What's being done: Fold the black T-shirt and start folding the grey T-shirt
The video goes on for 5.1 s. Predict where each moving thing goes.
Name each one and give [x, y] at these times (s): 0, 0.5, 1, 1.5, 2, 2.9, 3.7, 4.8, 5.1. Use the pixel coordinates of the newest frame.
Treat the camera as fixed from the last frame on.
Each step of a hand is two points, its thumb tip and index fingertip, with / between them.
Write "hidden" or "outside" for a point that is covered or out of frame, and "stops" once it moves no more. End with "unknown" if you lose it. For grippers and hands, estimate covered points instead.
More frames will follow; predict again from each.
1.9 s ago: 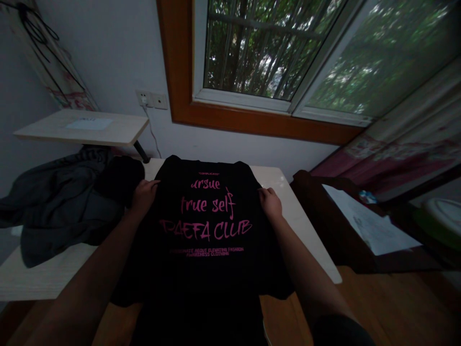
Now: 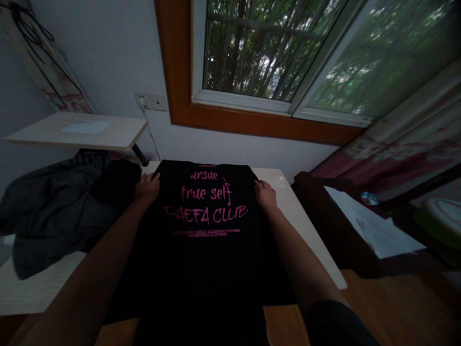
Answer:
right hand: [256, 187]/[255, 181] [256, 190]/[255, 184] [255, 186]/[254, 180] [248, 183]/[248, 176] [221, 193]/[223, 184] [212, 213]/[211, 200] [259, 217]/[260, 207] [267, 218]/[264, 208] [268, 218]/[264, 208]

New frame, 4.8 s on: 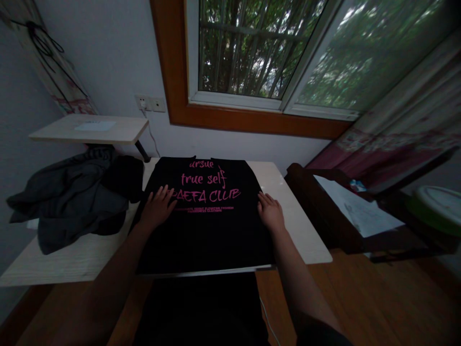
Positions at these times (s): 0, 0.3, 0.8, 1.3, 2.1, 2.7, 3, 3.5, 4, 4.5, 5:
left hand: [176, 202]/[174, 190] [168, 201]/[166, 190] [189, 212]/[190, 201] [170, 216]/[170, 203] [140, 222]/[143, 209] [141, 218]/[138, 206] [147, 210]/[141, 199] [144, 215]/[144, 207] [138, 225]/[140, 215] [143, 212]/[141, 201] [147, 200]/[147, 193]
right hand: [260, 203]/[257, 195] [261, 204]/[258, 195] [206, 208]/[207, 195] [243, 211]/[239, 203] [265, 211]/[262, 203] [265, 208]/[268, 200] [262, 204]/[265, 196] [265, 207]/[265, 200] [269, 215]/[269, 208] [265, 206]/[267, 197] [260, 195]/[262, 191]

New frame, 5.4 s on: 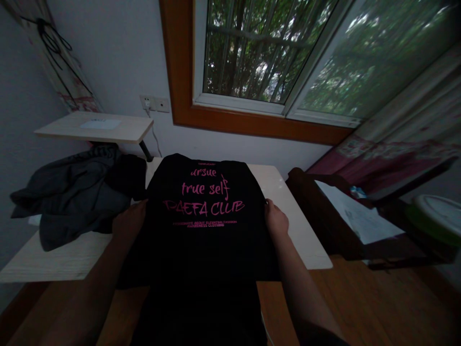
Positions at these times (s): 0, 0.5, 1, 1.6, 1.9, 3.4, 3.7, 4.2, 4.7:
black T-shirt with pink lettering: [204, 216] [205, 224] [205, 224] [205, 230] [205, 230] [208, 235] [207, 235] [207, 235] [200, 235]
left hand: [145, 208]/[147, 200] [142, 221]/[142, 211] [145, 213]/[145, 204] [138, 228]/[141, 217] [146, 208]/[145, 198] [142, 221]/[144, 210] [156, 211]/[159, 202] [174, 215]/[179, 206] [212, 185]/[209, 179]
right hand: [266, 206]/[266, 201] [270, 217]/[271, 209] [265, 207]/[267, 201] [272, 219]/[273, 211] [265, 205]/[267, 197] [273, 213]/[274, 206] [264, 202]/[267, 200] [254, 198]/[255, 199] [215, 207]/[213, 197]

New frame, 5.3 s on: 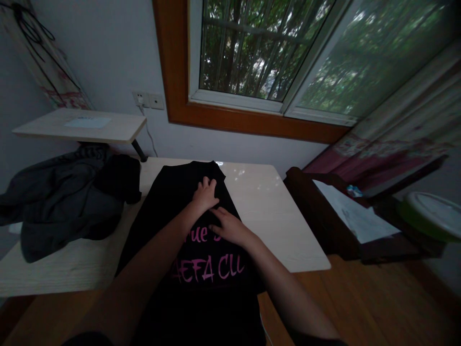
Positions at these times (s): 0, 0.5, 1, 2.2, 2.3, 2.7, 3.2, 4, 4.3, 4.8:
black T-shirt with pink lettering: [194, 238] [195, 237] [194, 237] [184, 234] [184, 234] [183, 233] stops
left hand: [216, 199]/[216, 187] [195, 180]/[190, 174] [199, 175]/[195, 163] [172, 199]/[168, 182] [174, 200]/[172, 182] [176, 207]/[184, 187] [177, 213]/[193, 194] [174, 214]/[182, 196] [170, 213]/[171, 204] [163, 210]/[160, 201]
right hand: [211, 228]/[207, 209] [227, 232]/[224, 228] [218, 226]/[217, 225] [190, 190]/[183, 184] [191, 184]/[181, 173] [179, 184]/[174, 185] [188, 176]/[179, 172] [197, 174]/[198, 174] [199, 169]/[200, 170] [190, 157]/[190, 158]

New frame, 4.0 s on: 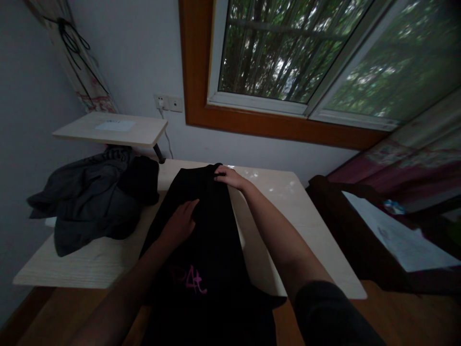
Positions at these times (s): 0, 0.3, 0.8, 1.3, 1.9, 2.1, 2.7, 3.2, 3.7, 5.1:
black T-shirt with pink lettering: [198, 240] [199, 241] [197, 240] [191, 238] [191, 237] [190, 237] [192, 236] [198, 229] [201, 224] [204, 226]
left hand: [190, 219]/[199, 201] [186, 218]/[187, 208] [180, 215]/[178, 205] [164, 211]/[161, 200] [161, 212]/[162, 200] [163, 209]/[162, 196] [169, 205]/[166, 191] [180, 186]/[176, 176] [183, 187]/[181, 176] [184, 180]/[188, 179]
right hand: [215, 179]/[215, 179] [218, 174]/[218, 175] [209, 161]/[209, 163] [185, 172]/[183, 165] [194, 178]/[187, 169] [206, 186]/[200, 179] [220, 213]/[218, 201] [226, 193]/[224, 184] [227, 194]/[225, 186] [236, 213]/[233, 213]

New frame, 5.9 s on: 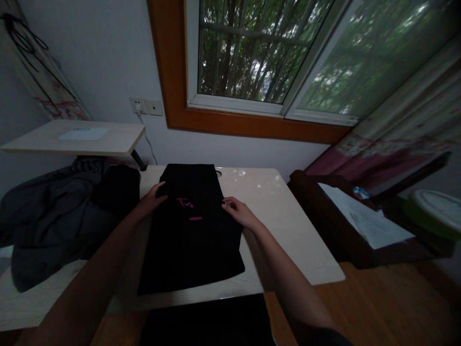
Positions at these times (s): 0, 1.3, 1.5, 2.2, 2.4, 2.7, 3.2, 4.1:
left hand: [168, 195]/[165, 181] [170, 249]/[185, 235] [165, 257]/[182, 255] [145, 282]/[159, 281] [160, 257]/[164, 253] [166, 220]/[158, 206] [159, 209]/[156, 196] [152, 264]/[157, 237]
right hand: [223, 206]/[223, 202] [188, 266]/[180, 258] [187, 275]/[183, 263] [239, 284]/[228, 280] [239, 286]/[230, 284] [230, 281]/[236, 286] [229, 278]/[239, 284] [227, 277]/[234, 286]

